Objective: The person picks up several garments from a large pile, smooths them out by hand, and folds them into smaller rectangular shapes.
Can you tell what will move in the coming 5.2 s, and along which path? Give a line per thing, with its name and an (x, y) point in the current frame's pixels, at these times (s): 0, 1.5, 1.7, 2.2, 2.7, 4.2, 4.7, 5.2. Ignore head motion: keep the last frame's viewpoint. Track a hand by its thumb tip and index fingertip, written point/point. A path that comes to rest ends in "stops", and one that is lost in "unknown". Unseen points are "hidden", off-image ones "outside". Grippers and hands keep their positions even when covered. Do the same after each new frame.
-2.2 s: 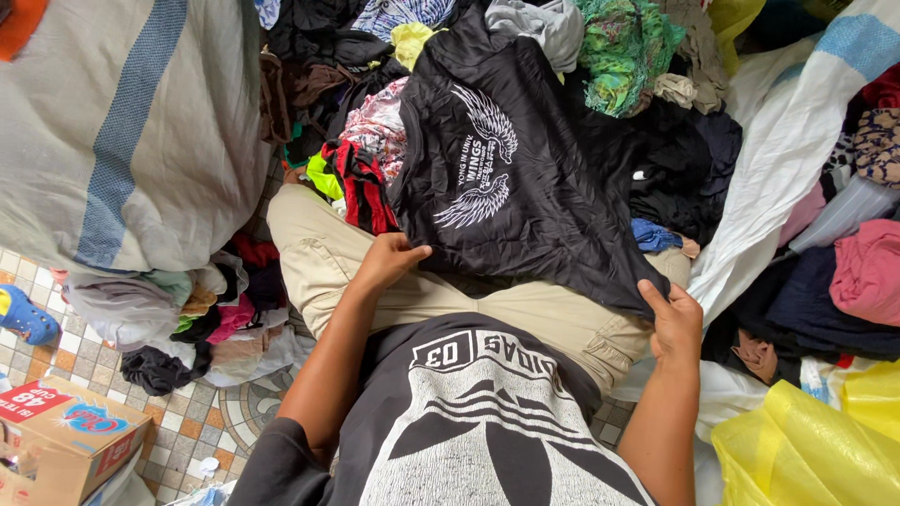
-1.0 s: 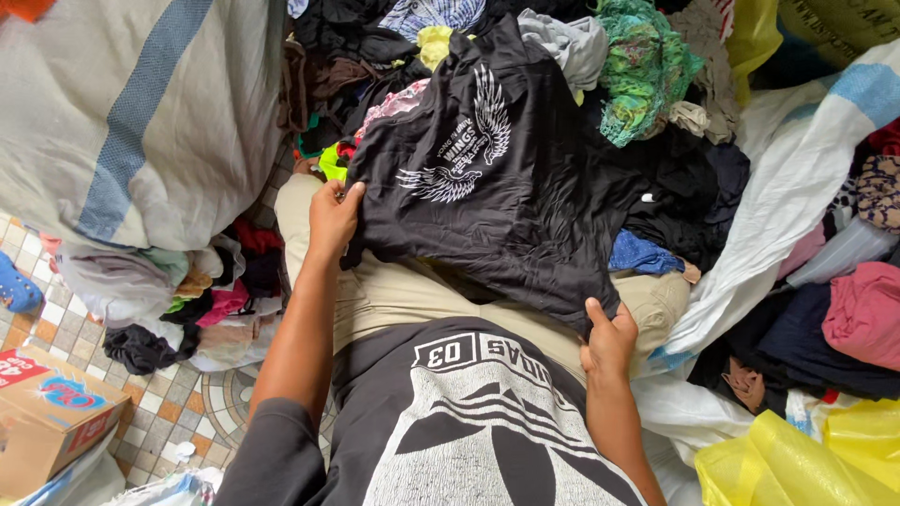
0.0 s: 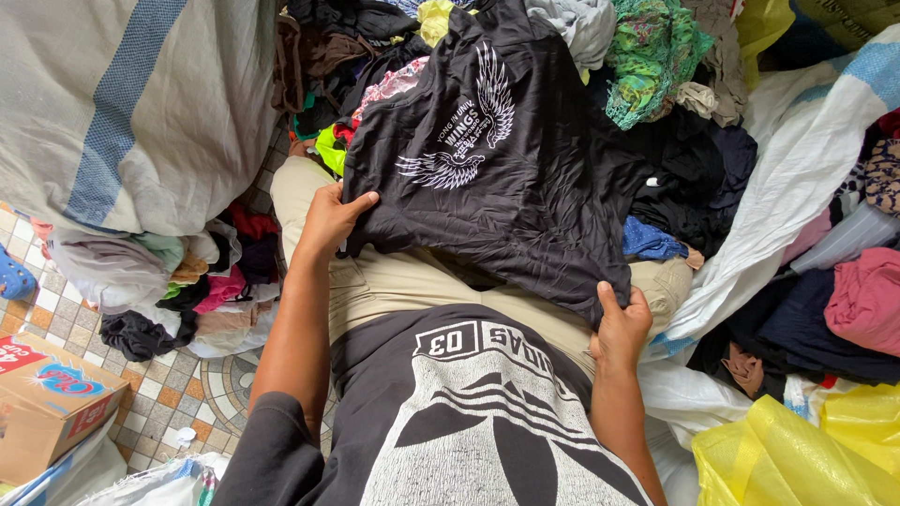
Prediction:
black T-shirt with white wings print: (499, 169) (470, 199) (532, 159) (470, 171) (461, 168) (534, 170) (537, 213) (568, 173)
left hand: (385, 196)/(376, 200) (100, 202)/(123, 119) outside (427, 183)/(415, 150) (367, 221)/(328, 193) (428, 219)/(423, 215) (409, 248)/(398, 258) (416, 100)/(420, 114)
right hand: (603, 287)/(620, 283) (823, 311)/(821, 289) (764, 226)/(785, 232) (581, 192)/(590, 191) (545, 247)/(572, 265) (613, 265)/(623, 264) (644, 328)/(660, 348) (733, 217)/(739, 218)

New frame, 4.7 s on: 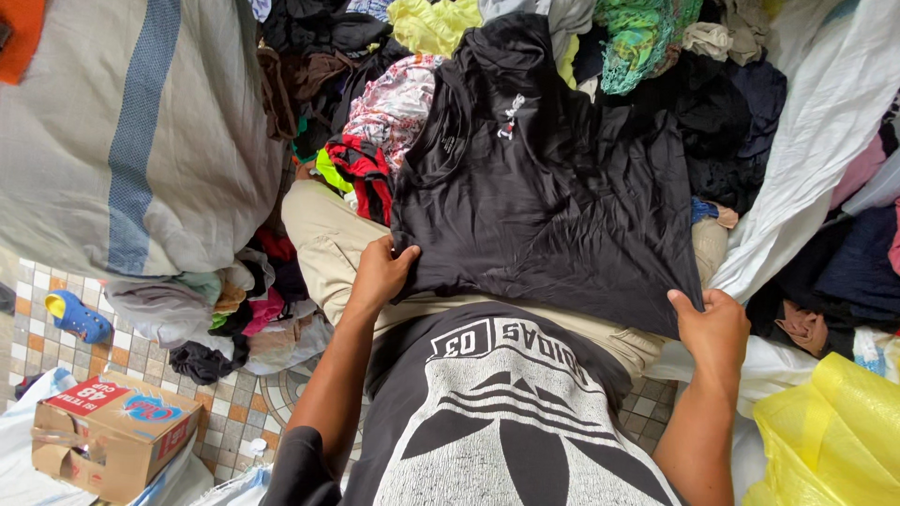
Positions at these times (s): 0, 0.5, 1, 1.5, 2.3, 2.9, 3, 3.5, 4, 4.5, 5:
black T-shirt with white wings print: (541, 197) (554, 148) (519, 95) (498, 150) (487, 143) (492, 149) (491, 153) (486, 144) (502, 151) (560, 177) (539, 171)
left hand: (416, 253)/(408, 265) (383, 113)/(394, 124) (288, 162)/(301, 164) (359, 211)/(366, 204) (560, 109)/(601, 61) (430, 206)/(422, 173) (426, 223)/(409, 202) (401, 181)/(367, 183) (521, 249)/(531, 228) (544, 181)/(510, 164) (538, 235)/(535, 218)
right hand: (676, 300)/(696, 319) (755, 169)/(765, 168) (791, 148)/(805, 141) (667, 248)/(674, 231) (539, 112)/(544, 68) (610, 198)/(620, 190) (623, 176)/(628, 182) (452, 192)/(453, 177) (503, 170)/(534, 106) (602, 197)/(618, 180) (560, 208)/(571, 182)

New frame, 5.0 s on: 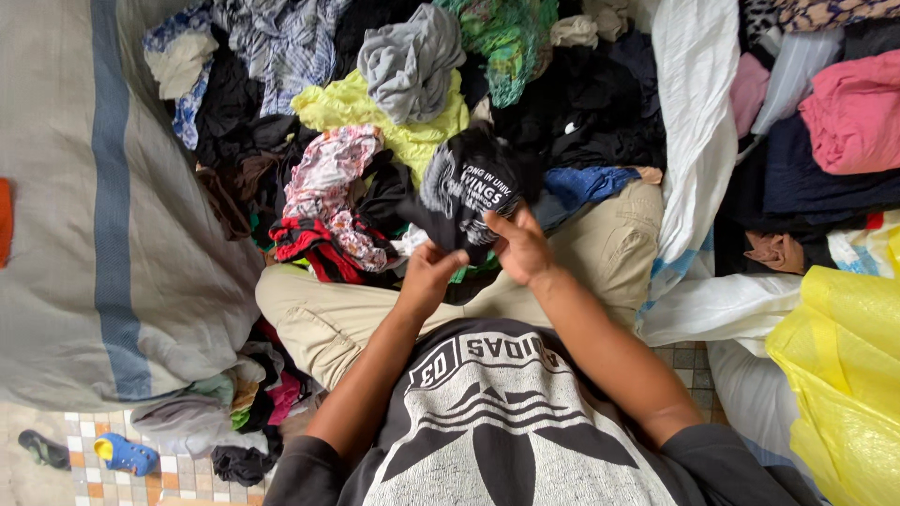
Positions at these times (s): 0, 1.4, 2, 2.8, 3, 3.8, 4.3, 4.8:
black T-shirt with white wings print: (475, 193) (474, 230) (494, 221) outside stops
light gray T-shirt: (411, 63) (411, 63) (411, 63) (411, 63) (411, 63) (411, 63) (397, 78) (469, 208)
left hand: (469, 253)/(462, 238) (462, 245)/(455, 239) (471, 223)/(464, 231) (444, 270)/(417, 217) (442, 274)/(417, 219) (464, 265)/(435, 211) (449, 256)/(426, 211) (477, 238)/(474, 181)
right hand: (480, 223)/(486, 196) (500, 229)/(483, 222) (533, 232)/(529, 237) (893, 133)/(877, 124) (875, 134)/(868, 131) (437, 147)/(437, 132) (389, 167)/(398, 155) (496, 300)/(499, 278)

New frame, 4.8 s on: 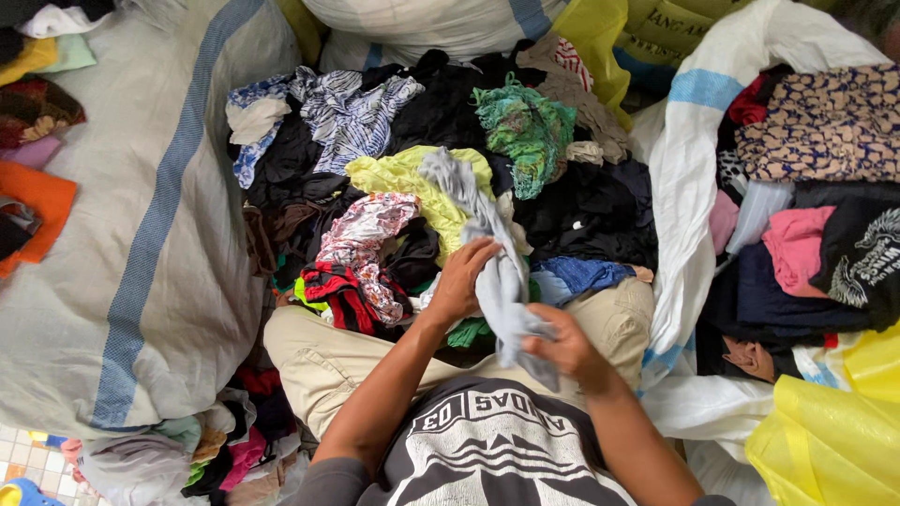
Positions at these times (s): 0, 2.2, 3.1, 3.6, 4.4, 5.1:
light gray T-shirt: (495, 274) (473, 45) (458, 271) (466, 280) (454, 282) (468, 211)
left hand: (500, 301)/(505, 250) (128, 34)/(111, 11) (322, 409)/(335, 403) (308, 440)/(323, 424) (519, 275)/(522, 255) (339, 127)/(346, 112)
right hand: (517, 357)/(521, 337) outside (663, 372)/(618, 349) (663, 391)/(641, 378) (508, 211)/(513, 192) (590, 134)/(594, 126)

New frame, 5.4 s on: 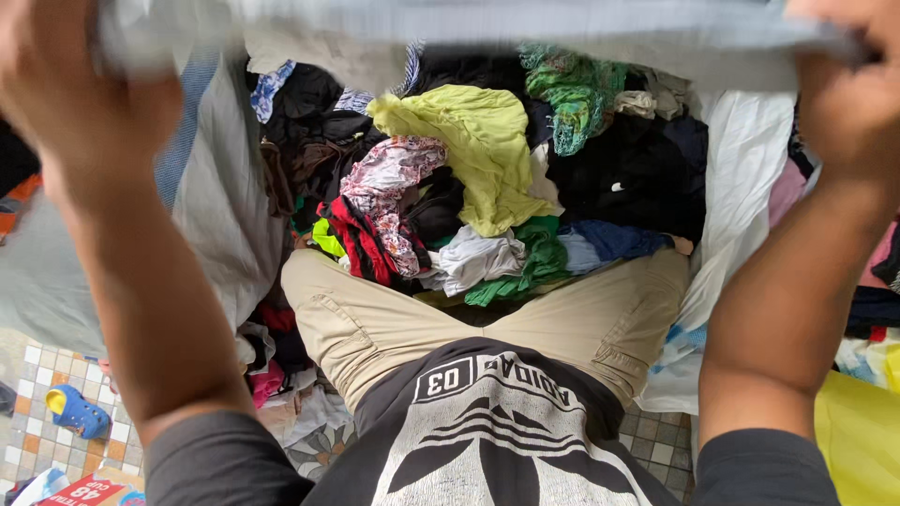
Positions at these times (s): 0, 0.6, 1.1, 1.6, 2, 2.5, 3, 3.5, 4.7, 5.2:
light gray T-shirt: (488, 168) (473, 185) (486, 207) (493, 220) (488, 217) (485, 206) (493, 203) (495, 211) (490, 243) (493, 242)

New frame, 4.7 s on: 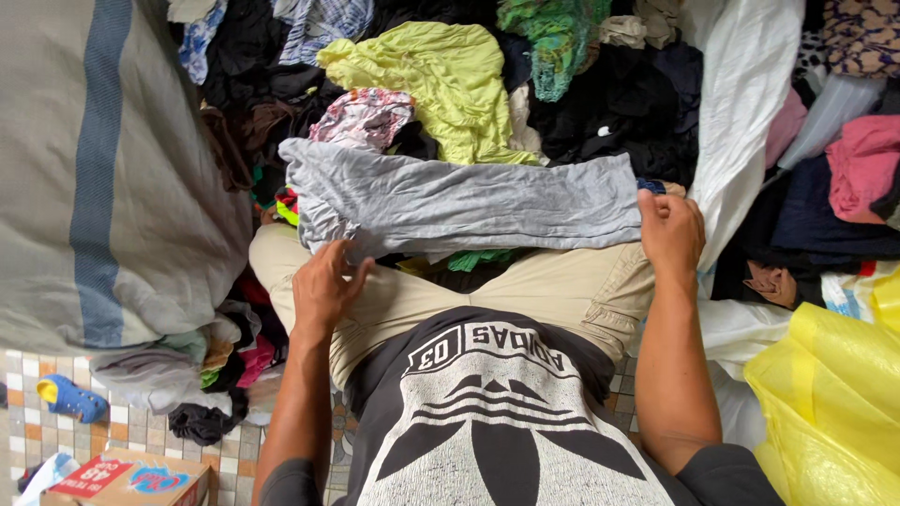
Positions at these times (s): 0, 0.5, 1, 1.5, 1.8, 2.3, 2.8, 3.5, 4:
light gray T-shirt: (471, 201) (474, 200) (551, 193) (564, 188) (502, 190) (479, 191) (553, 180) (474, 194) (414, 203)
left hand: (375, 271)/(355, 252) (330, 266)/(318, 259) (409, 240)/(408, 209) (393, 282)/(391, 281) (367, 251)/(370, 248) (351, 255)/(351, 251) (351, 253)/(352, 249) (383, 246)/(383, 237) (417, 200)/(419, 191)
right hand: (633, 195)/(647, 209) (644, 174)/(658, 179) (736, 145)/(741, 141) (753, 153)/(760, 151) (595, 178)/(607, 153) (569, 181)/(590, 177) (645, 158)/(669, 157) (509, 192)/(536, 182) (434, 276)/(424, 239)

